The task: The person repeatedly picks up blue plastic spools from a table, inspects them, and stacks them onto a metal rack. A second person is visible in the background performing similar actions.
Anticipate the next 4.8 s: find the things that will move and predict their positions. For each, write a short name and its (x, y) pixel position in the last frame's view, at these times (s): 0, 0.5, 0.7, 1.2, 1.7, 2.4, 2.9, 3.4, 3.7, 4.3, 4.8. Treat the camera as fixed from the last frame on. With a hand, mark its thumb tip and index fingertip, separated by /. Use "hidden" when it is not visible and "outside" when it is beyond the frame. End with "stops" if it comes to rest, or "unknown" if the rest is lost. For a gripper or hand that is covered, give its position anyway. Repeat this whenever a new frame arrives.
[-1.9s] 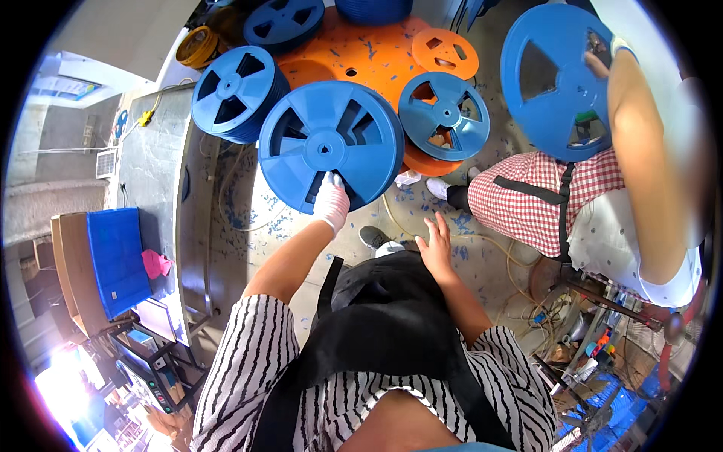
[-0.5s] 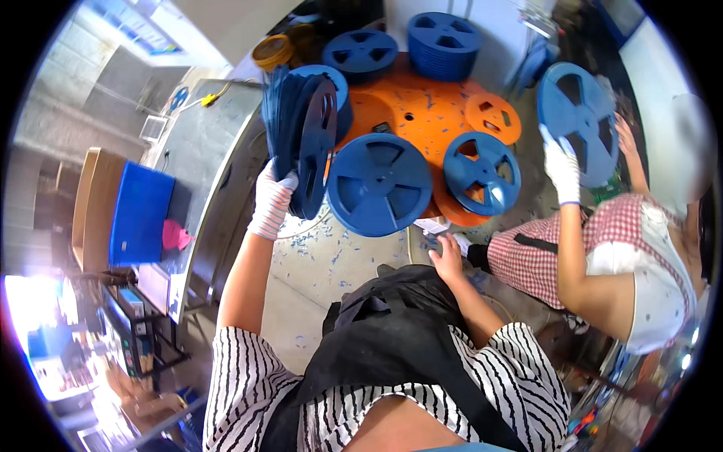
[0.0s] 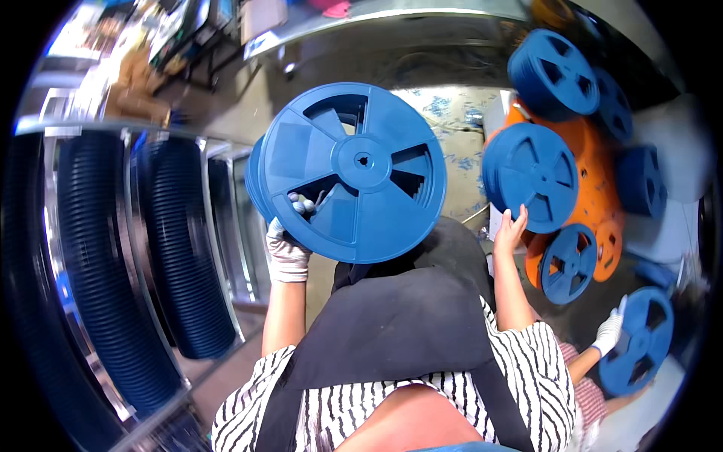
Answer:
stack of blue plastic spools: (346, 175) (285, 252) (264, 268) (253, 260) (259, 220) (269, 233) (258, 227) (262, 229) (255, 246) (246, 246) (233, 260)
blue plastic spool: (356, 169) (289, 246) (266, 263) (255, 255) (287, 173) (315, 189) (320, 154) (329, 144) (298, 171) (287, 189) (271, 220)
left hand: (283, 216)/(292, 197) (249, 304)/(257, 285) (234, 317)/(242, 300) (225, 297)/(232, 284) (243, 240)/(249, 238) (230, 255)/(239, 252) (205, 247)/(217, 242) (215, 265)/(225, 261) (215, 286)/(224, 281) (215, 294)/(225, 286) (206, 286)/(218, 273)
right hand: (506, 209)/(521, 204) (375, 259)/(351, 233) (347, 272)/(320, 257) (307, 269)/(294, 253) (334, 144)/(326, 157) (367, 168)/(358, 174) (364, 129)/(357, 134) (353, 143)/(352, 144) (307, 232)/(316, 186) (314, 257)/(306, 216) (313, 281)/(294, 253)

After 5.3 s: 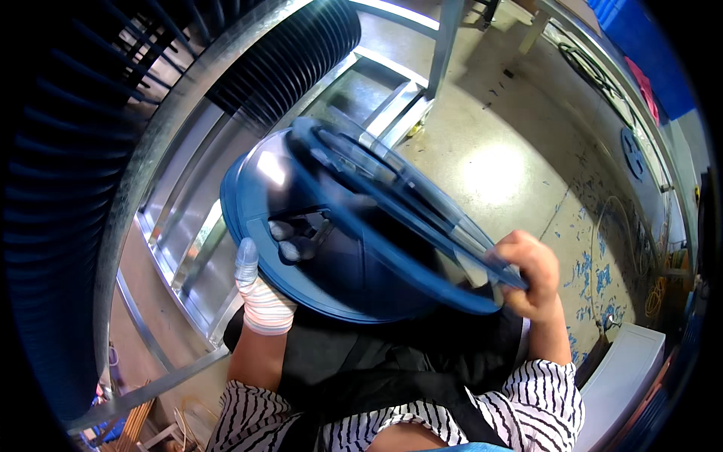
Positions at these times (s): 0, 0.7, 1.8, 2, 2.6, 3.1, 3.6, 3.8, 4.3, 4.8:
stack of blue plastic spools: (322, 232) (326, 212) (289, 233) (281, 241) (257, 226) (252, 185) (250, 144) (256, 137) (251, 126) (255, 138)
blue plastic spool: (407, 209) (502, 174) (486, 167) (439, 165) (301, 134) (284, 133) (270, 120) (273, 117) (274, 108) (277, 110)
left hand: (240, 241)/(273, 219) (214, 262)/(238, 254) (195, 287)/(220, 270) (200, 283)/(225, 268) (187, 228)/(196, 210) (186, 138)/(189, 123) (201, 94)/(209, 80) (205, 88)/(214, 74) (199, 68)/(210, 63) (177, 99)/(200, 83)
right hand: (497, 279)/(499, 248) (581, 209)/(569, 204) (586, 194)/(570, 194) (548, 158)/(521, 157) (262, 64)/(255, 69) (244, 84)/(237, 66) (267, 135)/(268, 91) (274, 148)/(269, 106) (270, 123)/(261, 96) (276, 112)/(269, 93)

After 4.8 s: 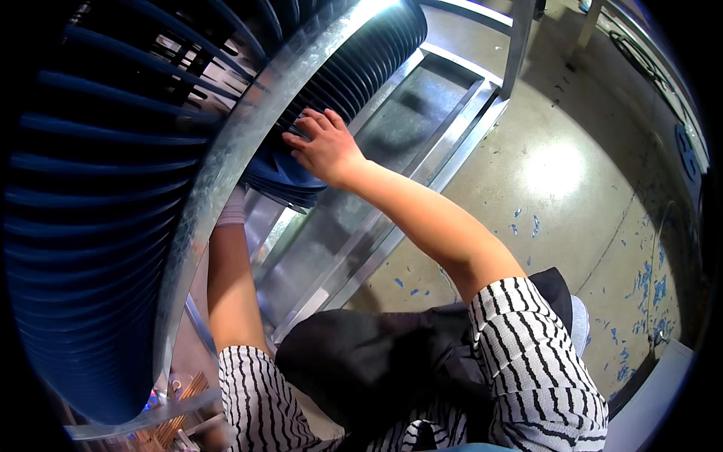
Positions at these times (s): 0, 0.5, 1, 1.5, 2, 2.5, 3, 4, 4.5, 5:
stack of blue plastic spools: (280, 181) (295, 217) (330, 213) (350, 229) (437, 209) (442, 207) (449, 194) (403, 253) (435, 217) (437, 218)
blue plastic spool: hidden (295, 214) (331, 210) (411, 235) (611, 147) (605, 158) (624, 161) (493, 185) (580, 147) (597, 162)
left hand: (198, 150)/(218, 132) (209, 242)/(226, 232) (227, 251)/(249, 241) (253, 251)/(294, 256) (279, 228)/(342, 244) (285, 227)/(338, 250) (292, 216)/(334, 228) (314, 155)/(377, 135) (321, 228)/(381, 246) (371, 198)/(374, 201)
right hand: (294, 154)/(285, 136) (415, 219)/(390, 187) (435, 276)/(410, 242) (503, 324)/(506, 293) (674, 258)/(649, 244) (651, 240)/(636, 236) (666, 250)/(649, 232) (543, 290)/(560, 263) (658, 239)/(639, 230) (648, 242)/(633, 235)

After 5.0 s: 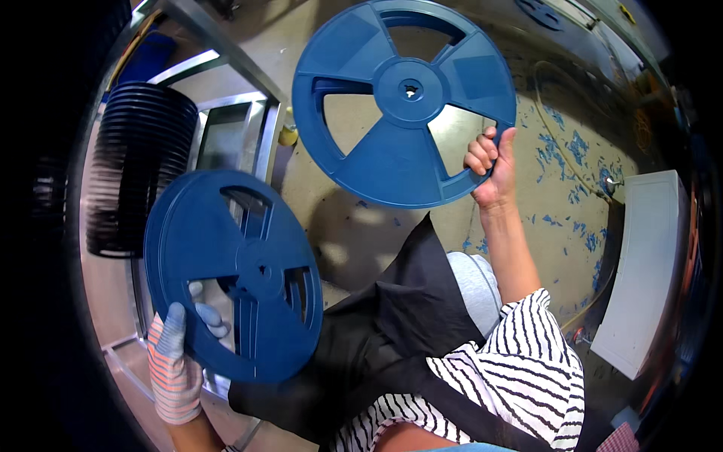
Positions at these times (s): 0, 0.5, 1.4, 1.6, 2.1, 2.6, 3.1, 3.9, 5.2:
stack of blue plastic spools: (239, 275) (247, 232) (243, 267) (242, 266) (221, 238) (232, 234) (218, 249) (305, 168) (161, 283)
blue plastic spool: (407, 99) (441, 91) (301, 206) (298, 198) (403, 121) (447, 111) (426, 113) (354, 98) (163, 274)
left hand: (173, 300)/(196, 289) (155, 290)/(172, 266) (168, 267)/(182, 247) (166, 271)/(185, 249) (152, 298)/(173, 270) (150, 306)/(165, 275) (143, 330)/(149, 298) (355, 168)/(317, 135) (186, 333)/(173, 313)
right hand: (518, 129)/(494, 135) (526, 151)/(495, 140) (370, 288)/(351, 251) (375, 276)/(361, 238) (512, 132)/(495, 133) (536, 124)/(524, 127) (535, 139)/(514, 138) (360, 144)/(360, 130) (185, 330)/(161, 293)

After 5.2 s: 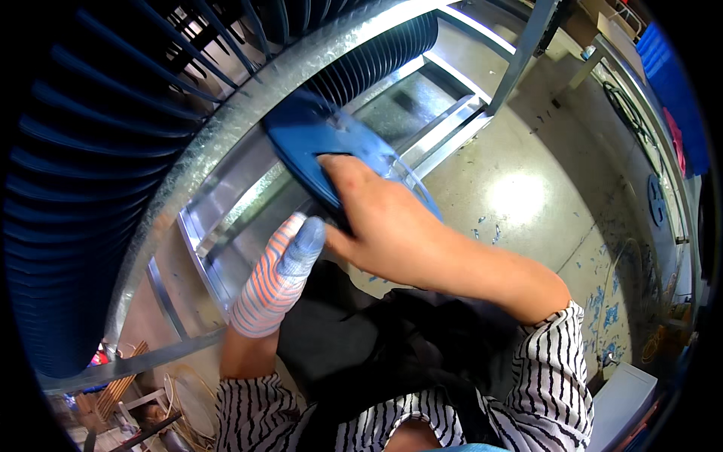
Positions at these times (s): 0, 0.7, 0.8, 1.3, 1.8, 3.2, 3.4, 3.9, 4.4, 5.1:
stack of blue plastic spools: (339, 158) (313, 148) (287, 141) (274, 124) (274, 125) hidden hidden hidden hidden (294, 110)
left hand: (311, 228)/(304, 195) (215, 129)/(234, 107) (210, 103)/(235, 79) (205, 71)/(218, 63) (241, 98)/(262, 90) unknown
right hand: (326, 226)/(333, 167) (243, 146)/(242, 124) (320, 172)/(317, 145) (373, 204)/(370, 194) (381, 203)/(377, 194) (508, 220)/(495, 213) (504, 220)/(492, 214) (508, 213)/(495, 209) (511, 205)/(497, 204) (506, 295)/(508, 263)

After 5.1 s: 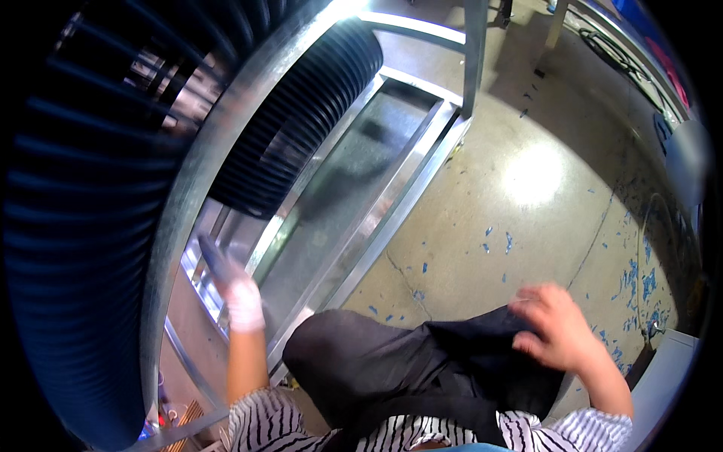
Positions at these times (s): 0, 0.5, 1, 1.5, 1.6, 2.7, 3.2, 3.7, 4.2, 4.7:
left hand: (219, 248)/(205, 236) (319, 358)/(319, 331) (448, 447)/(479, 418) (483, 382)/(481, 358) (518, 421)/(512, 398) unknown
right hand: (518, 343)/(517, 307) (533, 389)/(533, 376) outside unknown

